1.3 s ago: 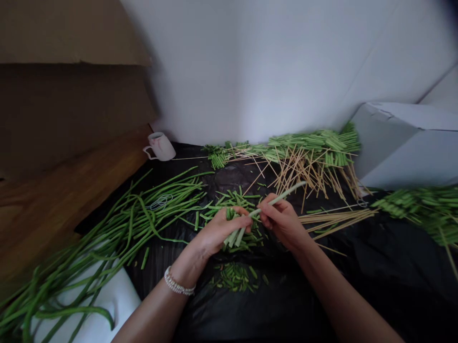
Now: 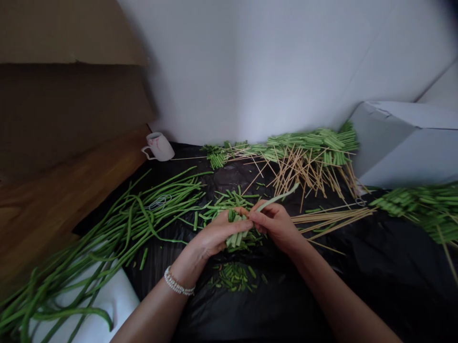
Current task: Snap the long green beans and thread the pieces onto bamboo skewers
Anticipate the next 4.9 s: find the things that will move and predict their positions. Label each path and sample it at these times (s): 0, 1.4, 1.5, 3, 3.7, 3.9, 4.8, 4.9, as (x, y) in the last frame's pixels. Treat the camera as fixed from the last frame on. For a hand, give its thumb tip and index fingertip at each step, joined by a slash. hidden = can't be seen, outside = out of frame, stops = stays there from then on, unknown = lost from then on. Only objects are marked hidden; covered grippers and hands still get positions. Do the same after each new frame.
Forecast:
long pale green bean: (272, 200) (264, 206) (260, 208) (255, 212) (248, 210) (246, 221) hidden hidden
handful of snapped bean pieces: (235, 234) (225, 220) (229, 229) (227, 223) (226, 232) (226, 229) (228, 237) (229, 239)
left hand: (254, 222)/(249, 220) (239, 201)/(234, 208) (245, 210)/(241, 214) (240, 205)/(236, 210) (244, 214)/(240, 222) (244, 209)/(241, 220) (249, 219)/(244, 225) (250, 221)/(245, 225)
right hand: (249, 214)/(252, 219) (252, 211)/(253, 214) (251, 213)/(250, 213) (254, 210)/(254, 213) (255, 207)/(249, 208) (251, 212)/(251, 219) (248, 217)/(249, 229) (248, 216)/(251, 229)

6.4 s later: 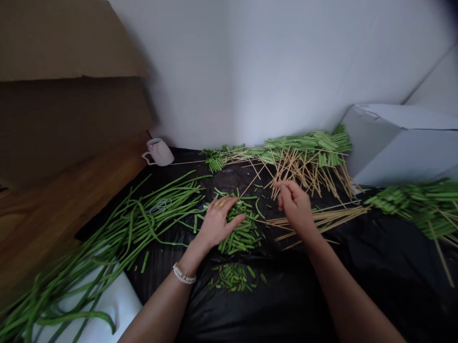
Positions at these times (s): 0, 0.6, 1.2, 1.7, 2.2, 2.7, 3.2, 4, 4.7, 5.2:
bamboo skewer with bean pieces: hidden hidden (265, 210) (266, 193) (240, 196) (273, 149) (320, 119) (257, 197) (248, 206) (248, 205)
left hand: (243, 216)/(240, 201) (242, 213)/(239, 202) (242, 213)/(239, 202) (241, 211)/(240, 204) (230, 202)/(231, 201) (232, 211)/(237, 206) (238, 209)/(237, 204) (243, 217)/(241, 216) (225, 199)/(226, 194) (226, 200)/(225, 196)
right hand: (280, 187)/(275, 188) (278, 221)/(280, 221) (295, 211)/(289, 215) (287, 204)/(286, 205) (253, 202)/(247, 198) (279, 159)/(274, 157) (320, 134)/(308, 138) (269, 204)/(262, 198) (265, 213)/(256, 205) (265, 212)/(256, 204)

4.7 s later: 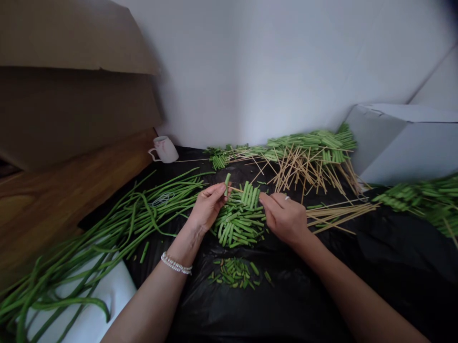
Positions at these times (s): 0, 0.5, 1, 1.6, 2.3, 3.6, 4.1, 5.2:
short green bean piece: (227, 181) (229, 182) (230, 183) (232, 185) (232, 186) (237, 188) (243, 192) hidden
left hand: (228, 187)/(229, 185) (229, 188)/(228, 187) (231, 190)/(230, 190) (231, 192)/(232, 192) (234, 193)/(233, 194) (237, 195)/(236, 197) (243, 197)/(241, 200) (239, 201)/(239, 198)
right hand: (268, 203)/(260, 195) (269, 202)/(259, 195) (267, 204)/(257, 197) (261, 205)/(256, 209) (261, 205)/(258, 212) (260, 209)/(261, 220) (258, 206)/(257, 213) (270, 198)/(263, 193)

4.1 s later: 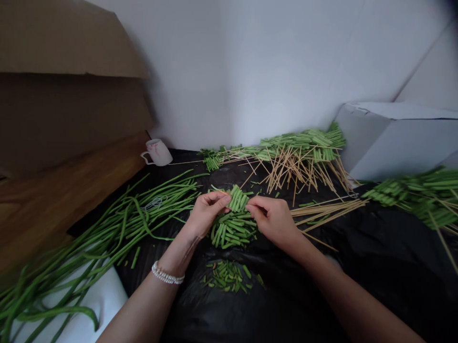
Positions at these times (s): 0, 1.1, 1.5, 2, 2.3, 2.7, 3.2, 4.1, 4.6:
bamboo skewer with bean pieces: (240, 201) (245, 189) (237, 197) (237, 198) (236, 198) (237, 199) stops
short green bean piece: hidden hidden (212, 187) (215, 188) (215, 188) (221, 189) (220, 187) (223, 187) (225, 189)
left hand: (233, 198)/(232, 201) (230, 202)/(230, 199) (213, 186)/(214, 183) (216, 188)/(216, 186) (217, 189)/(215, 186) (222, 192)/(219, 190) (220, 192)/(219, 191) (222, 193)/(222, 194) (224, 194)/(224, 196)
right hand: (249, 206)/(247, 214) (260, 198)/(254, 193) (257, 205)/(247, 198) (257, 205)/(247, 200) (257, 205)/(247, 200) (255, 207)/(248, 205) (258, 206)/(249, 200) (251, 206)/(247, 213) (249, 207)/(248, 215)

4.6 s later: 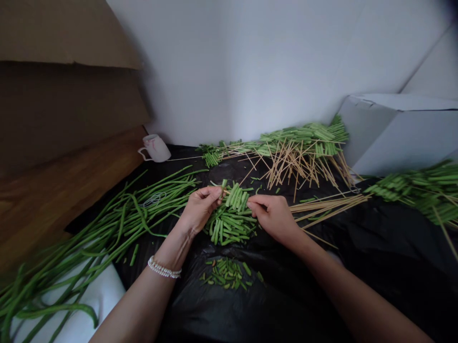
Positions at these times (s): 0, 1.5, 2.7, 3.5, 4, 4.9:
bamboo skewer with bean pieces: (238, 198) (237, 196) (243, 186) (240, 191) (237, 194) (236, 195)
left hand: (223, 191)/(223, 192) (229, 194)/(226, 196) (244, 220)/(245, 217) (214, 182)/(215, 182) (218, 183)/(221, 184) (218, 185)/(217, 186)
right hand: (249, 203)/(248, 212) (253, 204)/(247, 211) (257, 195)/(252, 198) (254, 199)/(248, 202) (250, 201)/(245, 206) (250, 202)/(245, 207)

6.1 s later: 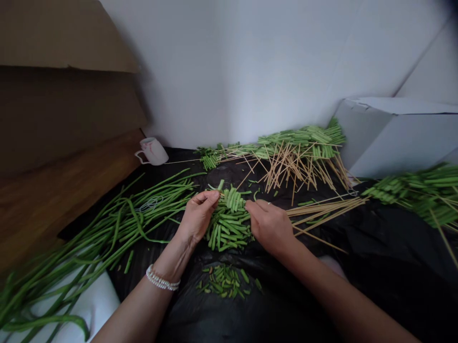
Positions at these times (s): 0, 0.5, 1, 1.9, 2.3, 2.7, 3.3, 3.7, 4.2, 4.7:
bamboo skewer with bean pieces: (235, 200) (234, 200) (234, 200) (235, 200) (242, 187) (241, 188) (234, 196) stops
short green bean piece: hidden hidden hidden hidden hidden hidden (211, 186) (214, 187) (219, 188) (220, 188)
left hand: (221, 194)/(219, 195) (222, 195)/(219, 196) (222, 196)/(220, 196) (225, 197)/(223, 198) (232, 208)/(231, 208) (232, 216)/(231, 217) (212, 188)/(213, 191) (214, 188)/(216, 192) (217, 191)/(219, 194) (218, 193)/(218, 192)
right hand: (253, 210)/(245, 215) (253, 211)/(246, 215) (251, 211)/(245, 216) (248, 207)/(246, 215) (259, 198)/(255, 201) (258, 198)/(253, 201) (248, 206)/(244, 210) stops

